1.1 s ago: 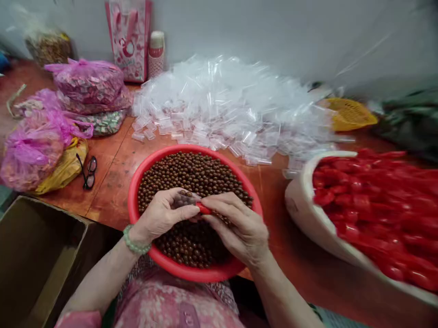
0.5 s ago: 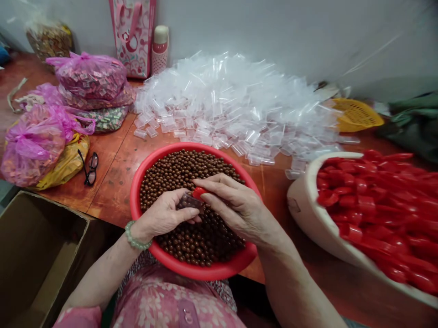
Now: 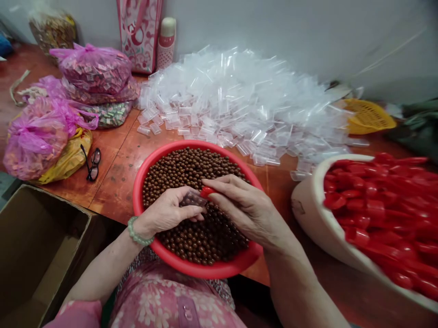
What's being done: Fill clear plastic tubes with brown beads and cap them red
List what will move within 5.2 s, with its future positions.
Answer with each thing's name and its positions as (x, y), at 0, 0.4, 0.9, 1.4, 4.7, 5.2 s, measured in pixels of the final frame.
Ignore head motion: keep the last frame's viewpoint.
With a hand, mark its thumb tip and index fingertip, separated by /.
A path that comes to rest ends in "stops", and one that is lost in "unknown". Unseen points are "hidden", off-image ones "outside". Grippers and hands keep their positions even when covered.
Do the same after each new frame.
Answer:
red plastic spoon cap: (207, 192) (214, 187) (196, 186) (190, 187) hidden hidden
clear plastic tube: hidden hidden hidden hidden (149, 129) (135, 164)
clear plastic tube: hidden hidden hidden hidden (276, 148) (276, 203)
left hand: (206, 211)/(206, 205) (204, 213)/(206, 200) (206, 216)/(204, 205) (205, 212)/(202, 204) (147, 114)/(156, 125) (124, 163)/(136, 161)
right hand: (211, 196)/(197, 182) (217, 191)/(208, 176) (200, 188)/(193, 181) (180, 210)/(187, 177) (274, 142)/(265, 141) (264, 197)/(273, 191)

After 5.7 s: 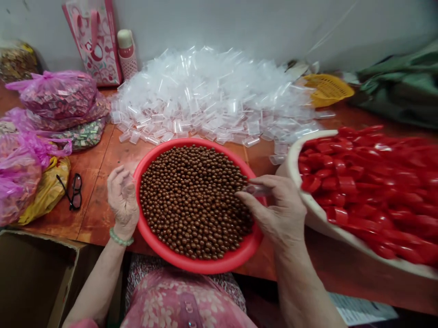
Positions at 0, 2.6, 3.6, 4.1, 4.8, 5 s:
clear plastic tube: (127, 186) (163, 189) (177, 189) (184, 189) (191, 188) (192, 185)
clear plastic tube: (256, 190) (223, 185) (220, 194) (209, 191) (208, 191) (205, 193)
left hand: (131, 183)/(131, 175) (162, 194)/(162, 188) (172, 195)/(171, 199) (183, 197)/(186, 193) (196, 203)/(200, 187) (197, 198)/(202, 183)
right hand: (237, 190)/(247, 180) (260, 267)/(264, 288) (220, 197)/(221, 199) (204, 197)/(197, 189) (203, 199)/(196, 187) (204, 201)/(195, 185)

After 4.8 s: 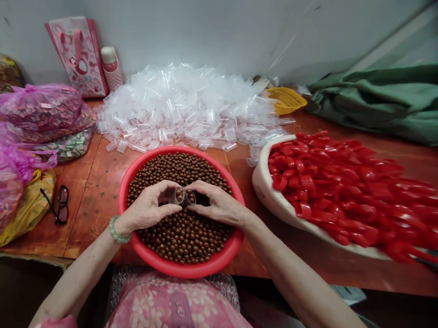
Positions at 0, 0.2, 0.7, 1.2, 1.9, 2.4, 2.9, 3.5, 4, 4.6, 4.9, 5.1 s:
clear plastic tube: (176, 195) (176, 192) (169, 191) (169, 196) (170, 193) (178, 196) (168, 191) (176, 197) (175, 196) (182, 204) (180, 204) (171, 199)
clear plastic tube: (192, 197) (191, 199) (188, 202) (185, 202) (186, 200) (188, 206) (191, 197) (195, 197) hidden hidden hidden hidden
red plastic spoon cap: hidden hidden hidden hidden hidden hidden hidden (311, 166) (184, 186) (197, 209) (195, 213) (186, 203)
left hand: (181, 209)/(184, 194) (181, 204)/(186, 190) (176, 201)/(181, 188) (177, 211)/(185, 193) (176, 207)/(185, 190) (179, 210)/(188, 196) (176, 192)/(178, 184) (190, 203)/(192, 196) (192, 198)/(190, 194) (200, 220)/(200, 216) (194, 213)/(194, 206) (184, 202)/(182, 195)
right hand: (189, 205)/(181, 193) (190, 207)/(181, 191) (189, 207)/(178, 194) (177, 195)/(164, 187) (193, 192)/(189, 180) (184, 200)/(193, 198) (281, 183)/(283, 180) (292, 178)/(300, 177) (195, 199)/(191, 196) (198, 224)/(193, 190) (194, 206)/(201, 203) (191, 204)/(190, 193)

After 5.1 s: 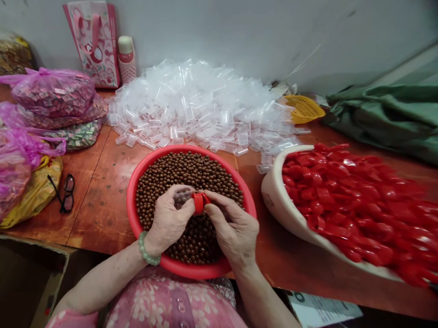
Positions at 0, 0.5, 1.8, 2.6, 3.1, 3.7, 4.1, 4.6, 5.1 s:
clear plastic tube: (183, 198) (185, 198) (187, 211) (182, 218) (179, 220) (187, 224) (188, 229) (69, 258) hidden
red plastic spoon cap: (199, 202) (203, 197) (187, 198) (181, 203) (183, 204) (188, 207) (189, 213) (77, 252) hidden
left hand: (197, 201)/(195, 194) (198, 203)/(198, 199) (202, 209)/(198, 223) (178, 195)/(191, 205) (170, 184)/(191, 216) (181, 192)/(194, 227) (184, 198)/(195, 225) (69, 246)/(80, 248) (65, 231)/(62, 219)
right hand: (205, 204)/(204, 193) (204, 201)/(207, 188) (183, 220)/(181, 188) (178, 223)/(176, 194) (181, 228)/(177, 197) (179, 236)/(182, 199) (181, 240)/(184, 203) (190, 215)/(185, 197) (188, 206)/(186, 195)

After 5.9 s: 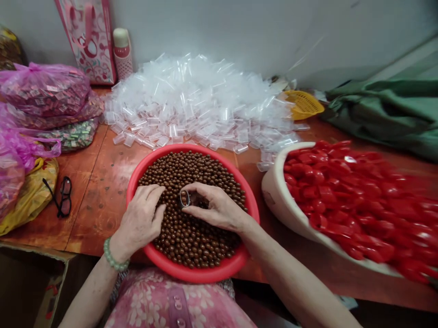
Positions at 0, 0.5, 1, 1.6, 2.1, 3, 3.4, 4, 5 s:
clear plastic tube: (190, 198) (184, 203) (177, 206) (171, 196) (173, 197) (170, 196) (169, 193) (175, 204) (181, 216)
red plastic spoon cap: hidden hidden hidden hidden hidden hidden hidden (273, 215) (202, 233)
left hand: (163, 205)/(168, 189) (183, 212)/(186, 187) (182, 214)/(186, 189) (186, 208)/(178, 197) (184, 212)/(180, 191) (180, 206)/(176, 194) (182, 202)/(176, 189) (194, 212)/(186, 202) (200, 224)/(198, 207)
right hand: (184, 208)/(181, 195) (192, 213)/(181, 192) (186, 213)/(184, 207) (275, 191)/(279, 182) (304, 206)/(312, 207) (324, 209)/(314, 206) (233, 213)/(230, 206) (268, 223)/(273, 223) (201, 238)/(191, 216)

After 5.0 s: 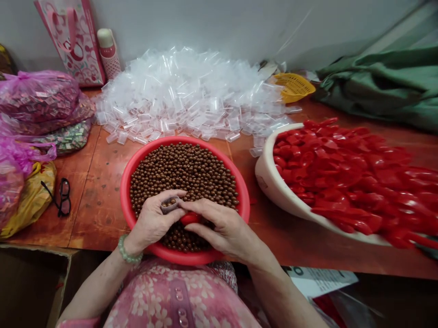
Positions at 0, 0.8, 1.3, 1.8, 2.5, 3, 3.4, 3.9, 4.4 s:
clear plastic tube: (170, 205) (169, 215) (173, 215) (168, 211) (149, 247) hidden hidden hidden hidden
red plastic spoon cap: (190, 219) (172, 206) (176, 204) (166, 200) (146, 232) hidden hidden hidden hidden
clear plastic tube: hidden hidden hidden hidden hidden hidden hidden (102, 148) (177, 195)
handful of brown beads: hidden hidden hidden hidden hidden hidden hidden (178, 181) (191, 172)
left hand: (188, 211)/(187, 196) (192, 221)/(186, 224) (189, 224)/(180, 225) (183, 215)/(183, 220) (146, 225)/(155, 221) (36, 254)/(36, 254) (113, 146)/(112, 135) (109, 151)/(104, 142) (177, 201)/(180, 186)
right hand: (190, 224)/(179, 203) (174, 210)/(172, 206) (178, 207)/(176, 205) (164, 222)/(164, 194) (152, 244)/(135, 229) (173, 163)/(173, 159) (161, 178)/(167, 176) (164, 168)/(171, 180) (191, 140)/(184, 157)

